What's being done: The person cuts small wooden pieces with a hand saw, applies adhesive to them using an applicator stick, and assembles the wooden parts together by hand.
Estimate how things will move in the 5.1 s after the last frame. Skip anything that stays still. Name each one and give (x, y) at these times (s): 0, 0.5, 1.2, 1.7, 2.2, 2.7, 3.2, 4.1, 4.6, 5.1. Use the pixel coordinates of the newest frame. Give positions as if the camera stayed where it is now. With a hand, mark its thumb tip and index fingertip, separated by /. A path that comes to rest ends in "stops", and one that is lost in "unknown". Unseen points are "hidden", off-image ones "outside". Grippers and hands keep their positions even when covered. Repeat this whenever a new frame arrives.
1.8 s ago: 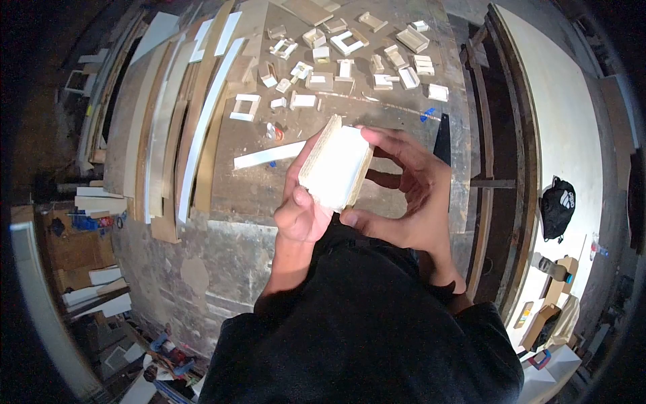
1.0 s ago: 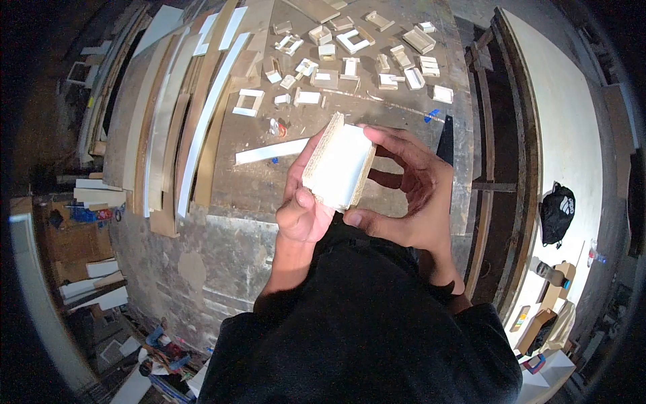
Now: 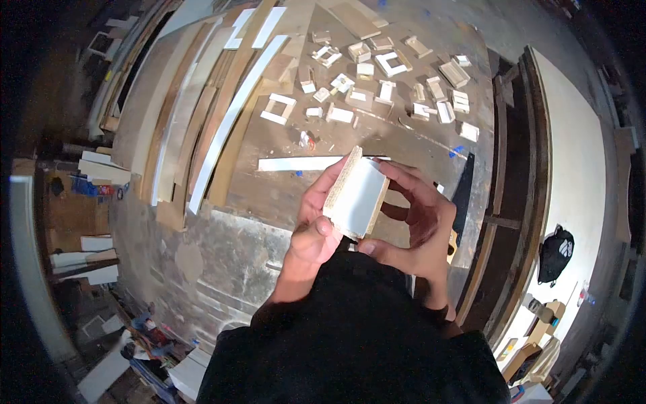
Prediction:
small white-faced wooden assembly: (357, 195) (273, 162) (222, 130) (227, 134) (245, 143) (254, 149) (262, 152) (225, 169) (200, 155) (192, 145)
left hand: (329, 225)/(350, 160) (239, 184)/(282, 137) (190, 148)/(238, 105) (190, 150)/(240, 105) (206, 163)/(259, 112) unknown
right hand: (362, 245)/(382, 163) (272, 206)/(291, 133) (217, 170)/(242, 104) (224, 176)/(250, 106) (239, 190)/(267, 112) (254, 199)/(279, 116) (260, 202)/(292, 117) (426, 193)/(433, 188) (403, 163)/(412, 158) (342, 124)/(352, 121)

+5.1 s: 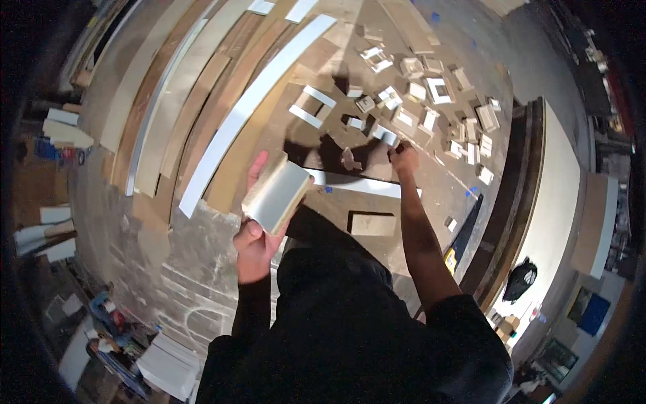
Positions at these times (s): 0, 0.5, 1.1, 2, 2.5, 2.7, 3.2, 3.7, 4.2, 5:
small white-faced wooden assembly: (277, 194) (259, 210) (311, 270) (360, 313) (381, 314) (383, 313) (391, 311) (376, 297) (381, 295) (333, 314)
short wooden applicator stick: hidden hidden hidden hidden hidden hidden (433, 164) (445, 182) (454, 293) (391, 287)
left hand: (258, 226)/(269, 156) (237, 235)/(247, 182) (318, 305)/(278, 238) (381, 351)/(314, 275) (402, 351)/(341, 270) (404, 350)/(344, 269) (407, 348)/(353, 268) (382, 338)/(351, 240) (358, 337)/(383, 225) (298, 357)/(342, 253)
right hand: (389, 149)/(398, 147) (405, 168)/(407, 166) (419, 174)/(422, 169) (442, 168)/(443, 163) (440, 166)/(440, 161) (439, 166)/(439, 162) (434, 172)/(434, 165) (450, 184)/(445, 178) (451, 289)/(456, 275) (399, 293)/(402, 288)

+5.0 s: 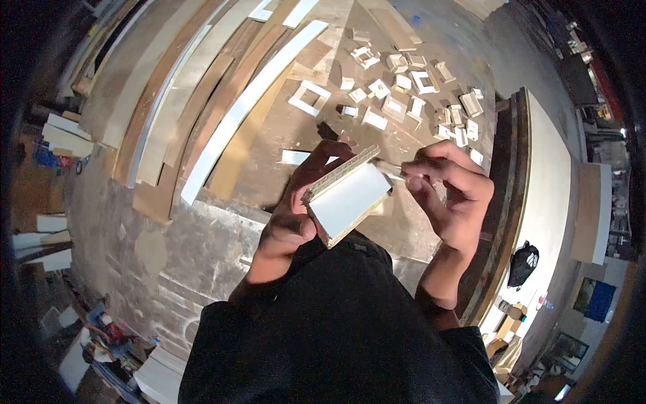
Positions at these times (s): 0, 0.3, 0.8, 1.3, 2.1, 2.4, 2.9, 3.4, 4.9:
small white-faced wooden assembly: (347, 196) (342, 207) (362, 226) (370, 229) (385, 219) (362, 206) (344, 196) (339, 192) (363, 204)
short wooden applicator stick: (398, 171) (386, 182) (469, 197) (470, 202) (452, 193) (433, 155) (379, 175) (375, 166) (405, 176)
left hand: (314, 229)/(349, 153) (306, 241)/(345, 154) (326, 269)/(363, 164) (343, 241)/(368, 181) (362, 256)/(378, 176) (326, 238)/(354, 170) (315, 226)/(346, 158) (292, 204)/(339, 146) (324, 225)/(363, 160)
right hand: (407, 182)/(407, 164) (398, 190)/(397, 174) (479, 204)/(455, 187) (482, 207)/(465, 190) (459, 210)/(467, 197) (444, 163)/(442, 160) (394, 187)/(395, 171) (385, 176)/(383, 161) (417, 184)/(415, 171)

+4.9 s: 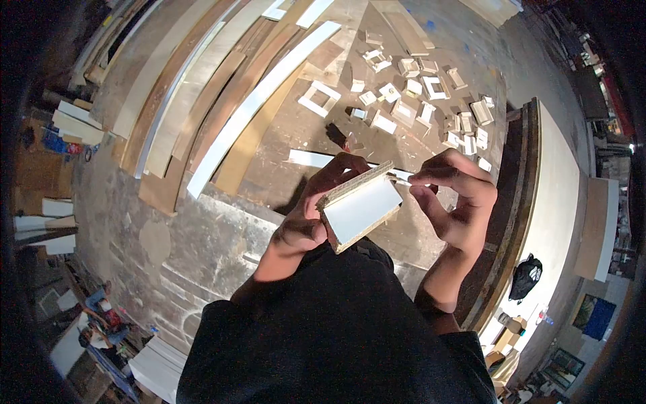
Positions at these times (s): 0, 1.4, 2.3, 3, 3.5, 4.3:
small white-faced wooden assembly: (359, 207) (356, 202) (351, 198) (433, 235) (463, 257) (437, 253)
short wooden applicator stick: (404, 181) (391, 197) (428, 182) (467, 220) (491, 223) (398, 218)
left hand: (317, 226)/(364, 162) (339, 248)/(350, 144) (337, 252)/(342, 148) (416, 262)/(432, 188) (456, 285)/(459, 218) (449, 287)/(414, 214)
right hand: (416, 189)/(414, 177) (396, 199)/(406, 186) (429, 191)/(431, 182) (474, 228)/(477, 225) (493, 228)/(493, 227) (396, 220)/(401, 215)

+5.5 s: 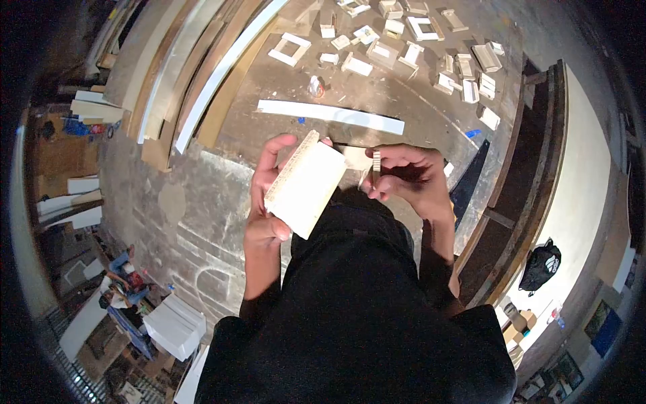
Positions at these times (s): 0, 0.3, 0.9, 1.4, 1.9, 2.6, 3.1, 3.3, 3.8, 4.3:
small white-faced wooden assembly: (305, 184) (321, 193) (331, 203) (332, 210) (334, 214) (335, 218) (334, 216) (335, 217) (339, 221) (336, 224)
short wooden applicator stick: (376, 168) (367, 166) (366, 179) (367, 184) (372, 188) (377, 184) (374, 184) (375, 185) (374, 191) (372, 194)
left hand: (292, 232)/(293, 129) (305, 244)/(310, 133) (319, 255)/(316, 141) (312, 263)/(319, 148) (314, 265)/(325, 151) (315, 268)/(327, 154) (316, 267)/(327, 154) (317, 268)/(328, 156) (322, 270)/(333, 164) (321, 272)/(333, 171)
right hand: (374, 182)/(369, 156) (372, 189)/(372, 161) (367, 201)/(369, 171) (374, 201)/(374, 177) (377, 208)/(376, 188) (385, 200)/(392, 181) (380, 201)/(388, 184) (380, 204)/(388, 187) (381, 207)/(389, 191) (377, 211)/(387, 194)

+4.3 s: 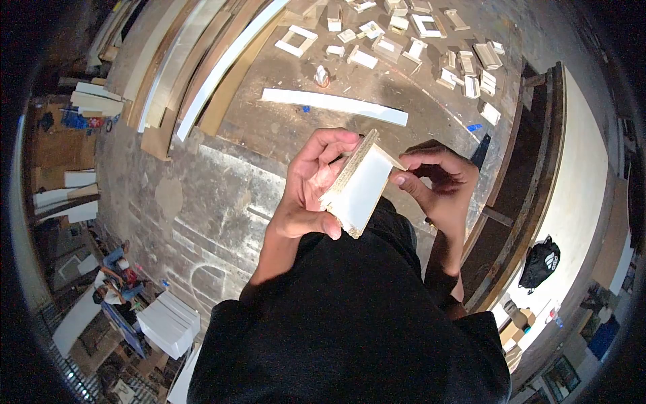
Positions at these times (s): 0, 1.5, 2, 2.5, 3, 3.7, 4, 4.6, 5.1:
small white-faced wooden assembly: (356, 184) (332, 148) (343, 107) (316, 49) (280, 55) (279, 58) (283, 60) (276, 57) (284, 64)
short wooden applicator stick: (391, 158) (421, 148) stops
long thin wooden strip: (438, 104) (447, 110) (433, 89) (426, 117) (414, 116) (417, 118) (418, 119) (524, 135) (484, 119)
left hand: (341, 234)/(352, 133) (328, 190)/(321, 116) (341, 138)/(329, 80) (303, 82)/(300, 21) (262, 107)/(274, 23) (254, 109)/(278, 25) (258, 107)/(282, 27) (249, 88)/(278, 28) (252, 104)/(285, 34)
right hand: (394, 177)/(404, 160) (438, 100)/(438, 88) (448, 106)/(448, 100) (477, 152)/(481, 140) (463, 146)/(467, 131) (471, 152)/(474, 134) (469, 154)/(474, 139) (504, 146)/(507, 134) (534, 111)/(534, 96)

